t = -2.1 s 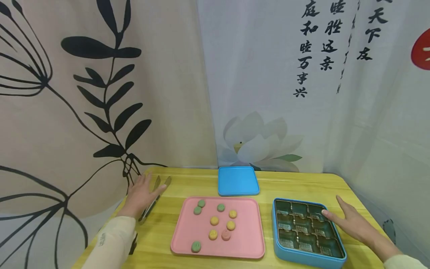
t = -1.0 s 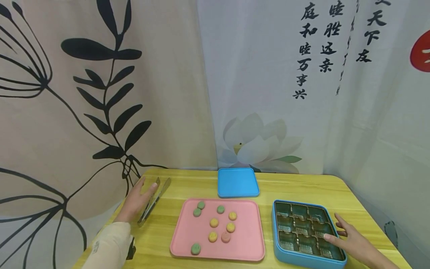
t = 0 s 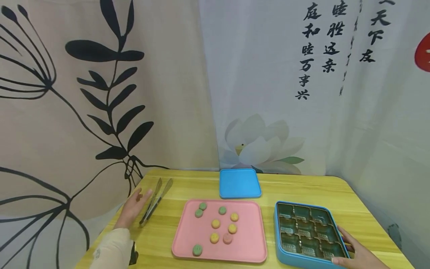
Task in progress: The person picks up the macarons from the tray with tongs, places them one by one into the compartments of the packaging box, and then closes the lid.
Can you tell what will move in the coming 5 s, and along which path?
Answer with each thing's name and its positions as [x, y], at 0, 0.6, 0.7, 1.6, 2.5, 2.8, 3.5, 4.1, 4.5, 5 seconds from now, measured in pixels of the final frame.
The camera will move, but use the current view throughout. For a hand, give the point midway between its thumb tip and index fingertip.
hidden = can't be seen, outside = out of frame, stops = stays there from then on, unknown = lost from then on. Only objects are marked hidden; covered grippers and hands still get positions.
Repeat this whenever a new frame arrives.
metal tongs: [155, 201] [155, 201] [155, 201] [155, 201] [155, 201] [154, 201] [155, 197] [156, 191] [159, 190] [168, 190]
left hand: [139, 189] [140, 196] [141, 198] [146, 204] [148, 206] [147, 207] [146, 204] [146, 198] [149, 195] [157, 195]

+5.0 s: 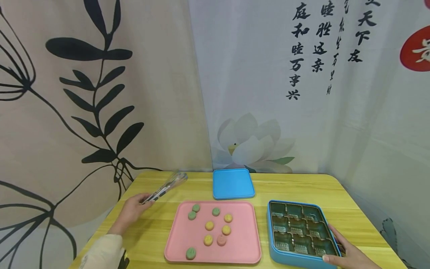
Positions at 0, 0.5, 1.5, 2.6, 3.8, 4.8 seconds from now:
metal tongs: [160, 193] [176, 197] [198, 215] [202, 220] [203, 215] [225, 214]
yellow macaron: [228, 218] [228, 218] [228, 218] [228, 218] [226, 209] [250, 210]
left hand: [148, 199] [161, 203] [183, 220] [185, 226] [186, 222] [206, 220]

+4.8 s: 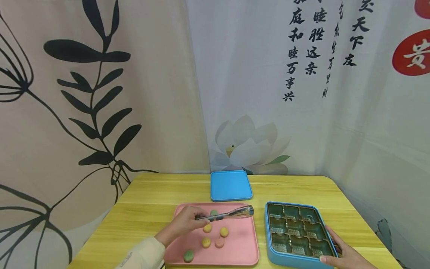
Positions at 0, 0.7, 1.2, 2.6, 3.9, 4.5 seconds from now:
metal tongs: [223, 216] [252, 232] [254, 235] [193, 214] [180, 230] [180, 229]
yellow macaron: [248, 211] [281, 232] [281, 249] stops
left hand: [204, 222] [229, 235] [231, 238] [175, 220] [162, 236] [162, 235]

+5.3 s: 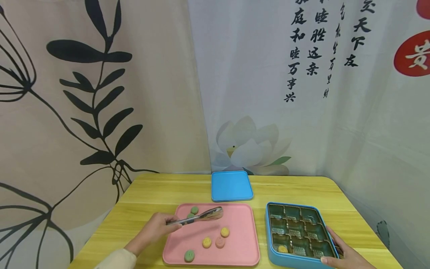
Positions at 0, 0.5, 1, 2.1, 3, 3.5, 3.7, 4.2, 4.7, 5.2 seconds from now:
metal tongs: [194, 219] [214, 213] [237, 216] [274, 233] [263, 220] [246, 213] [238, 212] [209, 214] [182, 226] [166, 241]
yellow macaron: [218, 214] [238, 208] [263, 213] [302, 238] [300, 253] stops
left hand: [176, 226] [194, 220] [218, 220] [251, 235] [240, 226] [226, 219] [219, 219] [190, 220] [161, 232] [144, 248]

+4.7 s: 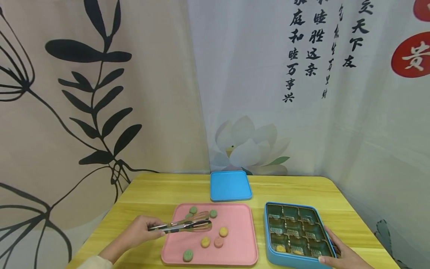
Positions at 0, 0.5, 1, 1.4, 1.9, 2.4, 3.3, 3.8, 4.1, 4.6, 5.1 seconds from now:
metal tongs: [180, 226] [165, 241] [159, 251] [160, 250] [160, 251] [160, 245] [176, 227] [193, 218] [206, 214] [229, 211] [250, 209]
green macaron: [187, 256] [187, 256] [187, 256] [187, 256] [187, 256] [185, 239] [201, 222] [217, 213] [230, 210] [254, 208] [278, 207]
left hand: [160, 232] [143, 248] [136, 257] [136, 258] [136, 259] [138, 253] [156, 234] [173, 225] [187, 221] [209, 218] [231, 216]

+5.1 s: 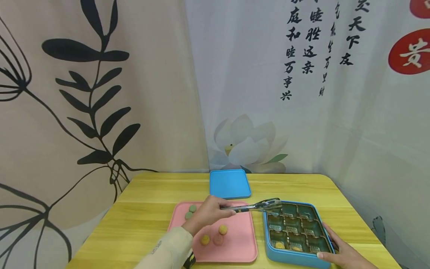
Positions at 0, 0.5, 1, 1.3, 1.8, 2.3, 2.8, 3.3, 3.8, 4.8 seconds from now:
metal tongs: [249, 207] [276, 217] [289, 231] [290, 229] [285, 223] [269, 213] [249, 206] [221, 210] [201, 213] [176, 233]
green macaron: [276, 205] [304, 217] [318, 237] [316, 249] stops
left hand: [229, 213] [253, 221] [265, 231] [265, 230] [259, 225] [247, 218] [229, 211] [202, 217] [183, 218] [156, 239]

